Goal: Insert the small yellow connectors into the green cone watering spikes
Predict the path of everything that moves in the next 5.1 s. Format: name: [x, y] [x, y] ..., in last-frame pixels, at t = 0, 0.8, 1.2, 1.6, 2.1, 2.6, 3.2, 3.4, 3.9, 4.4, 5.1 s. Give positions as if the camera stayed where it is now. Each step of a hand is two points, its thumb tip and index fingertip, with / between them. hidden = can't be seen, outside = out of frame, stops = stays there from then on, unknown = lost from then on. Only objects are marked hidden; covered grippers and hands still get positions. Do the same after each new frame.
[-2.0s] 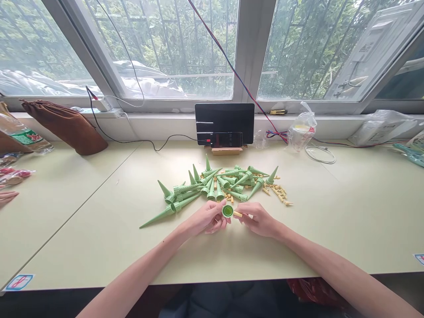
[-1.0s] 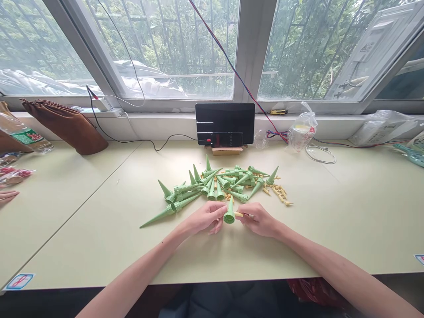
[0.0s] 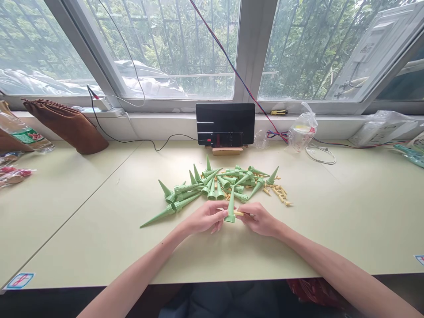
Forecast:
green cone watering spike: [231, 208] [231, 208] [231, 210] [232, 208] [230, 204] [231, 209] [230, 216] [230, 217] [230, 215] [230, 212] [232, 208]
left hand: [231, 213]/[239, 211] [231, 213]/[238, 208] [230, 215]/[238, 208] [228, 210]/[239, 201] [226, 198]/[224, 209] [232, 206]/[227, 221] [232, 211]/[228, 219] [231, 213]/[228, 218] [231, 213]/[225, 216] [231, 212]/[229, 214] [231, 208]/[231, 209]
right hand: [237, 214]/[244, 223] [238, 214]/[242, 223] [238, 214]/[243, 223] [238, 211]/[244, 221] [241, 207]/[244, 218] [243, 208]/[245, 219] [241, 210]/[246, 221] [241, 210]/[246, 221] [236, 213]/[246, 222] stops

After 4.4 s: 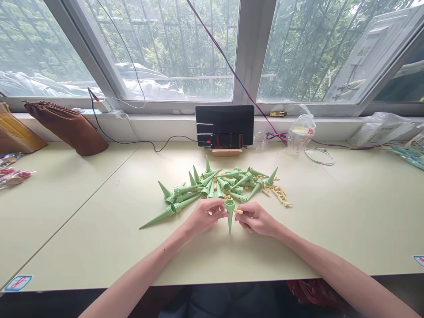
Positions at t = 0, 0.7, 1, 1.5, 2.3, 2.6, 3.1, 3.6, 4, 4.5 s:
green cone watering spike: [230, 213] [231, 209] [232, 207] [232, 206] [232, 206] [232, 205] [232, 204] [227, 211] [228, 215] [230, 214]
left hand: [230, 213]/[228, 216] [230, 209]/[230, 210] [231, 210]/[231, 208] [233, 214]/[231, 199] [234, 218]/[232, 198] [234, 218]/[231, 198] [225, 197]/[226, 209] [226, 199]/[228, 230] [228, 204]/[230, 229] [230, 212]/[237, 217]
right hand: [236, 215]/[239, 224] [236, 212]/[239, 223] [236, 209]/[239, 220] [236, 211]/[241, 220] [235, 211]/[244, 219] [238, 208]/[243, 217] [241, 207]/[243, 217] [241, 213]/[239, 223] stops

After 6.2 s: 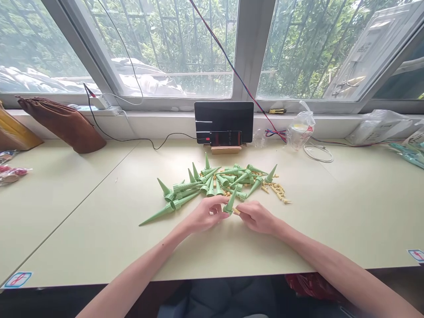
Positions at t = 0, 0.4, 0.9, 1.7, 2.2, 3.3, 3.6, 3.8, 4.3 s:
green cone watering spike: [231, 203] [229, 206] [230, 197] [226, 214] [229, 207] [230, 209] stops
small yellow connector: [237, 211] [237, 209] [240, 200] [236, 212] [238, 205] [233, 204] [234, 206] stops
left hand: [229, 214]/[235, 207] [229, 210]/[233, 207] [228, 200]/[231, 192] [232, 208]/[235, 203] [231, 206]/[234, 192] [231, 204]/[235, 191] [232, 208]/[237, 192] [234, 211]/[238, 193] [234, 212]/[237, 196]
right hand: [242, 211]/[250, 218] [236, 211]/[240, 221] [237, 203]/[240, 213] [239, 210]/[247, 219] [235, 208]/[239, 218] [231, 214]/[234, 219] [231, 214]/[238, 221] [231, 214]/[240, 222] [232, 216]/[243, 222]

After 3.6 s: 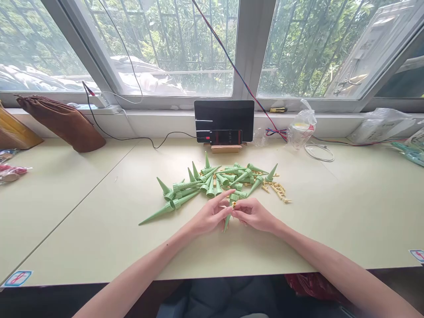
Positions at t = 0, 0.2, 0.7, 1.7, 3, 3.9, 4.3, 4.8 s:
green cone watering spike: [231, 208] [231, 209] [230, 211] [231, 212] [220, 210] [224, 212] stops
left hand: [232, 207]/[237, 191] [234, 210]/[238, 192] [234, 211]/[238, 195] [235, 218]/[240, 195] [223, 211]/[229, 198] [217, 200]/[218, 201] stops
right hand: [231, 214]/[238, 221] [231, 214]/[240, 222] [232, 215]/[243, 221] [237, 219]/[246, 225] [244, 193]/[247, 201] [238, 204]/[235, 202] [234, 210]/[229, 199] [234, 211]/[227, 198]

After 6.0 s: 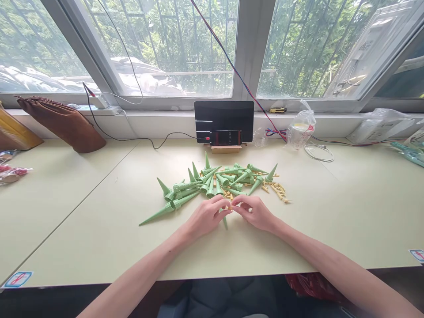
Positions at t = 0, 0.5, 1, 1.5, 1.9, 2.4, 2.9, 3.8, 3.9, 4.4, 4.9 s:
left hand: [229, 210]/[231, 210] [230, 211]/[231, 211] [232, 215]/[231, 213] [223, 201]/[221, 198] [224, 202]/[221, 197] [220, 200]/[222, 201] [221, 199]/[223, 199] [221, 199]/[223, 199] [220, 198]/[223, 199] [221, 198]/[221, 203] [221, 199]/[221, 197]
right hand: [234, 207]/[233, 208] [233, 209]/[232, 207] [233, 211]/[231, 204] [238, 201]/[237, 198] stops

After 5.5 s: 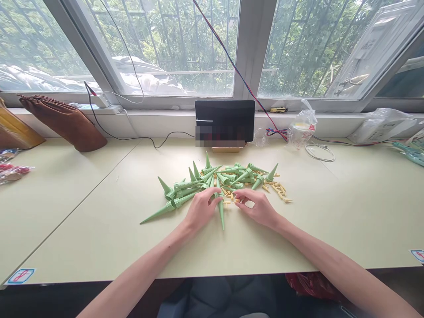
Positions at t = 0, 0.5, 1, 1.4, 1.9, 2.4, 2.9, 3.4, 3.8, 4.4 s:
left hand: [220, 197]/[222, 195] [221, 198]/[222, 197] [222, 199]/[225, 199] [224, 200]/[226, 200] [224, 201]/[226, 201] [224, 201]/[228, 199] [224, 201]/[227, 198] [225, 200]/[228, 196] [227, 199]/[226, 192] [229, 201]/[229, 193]
right hand: [238, 202]/[232, 195] [237, 205]/[232, 196] [236, 207]/[230, 198] [235, 207]/[229, 200] [234, 208]/[229, 201] [234, 207]/[229, 200] [234, 208]/[229, 202] [235, 208]/[229, 203] [238, 204]/[233, 202] [243, 205]/[235, 204]

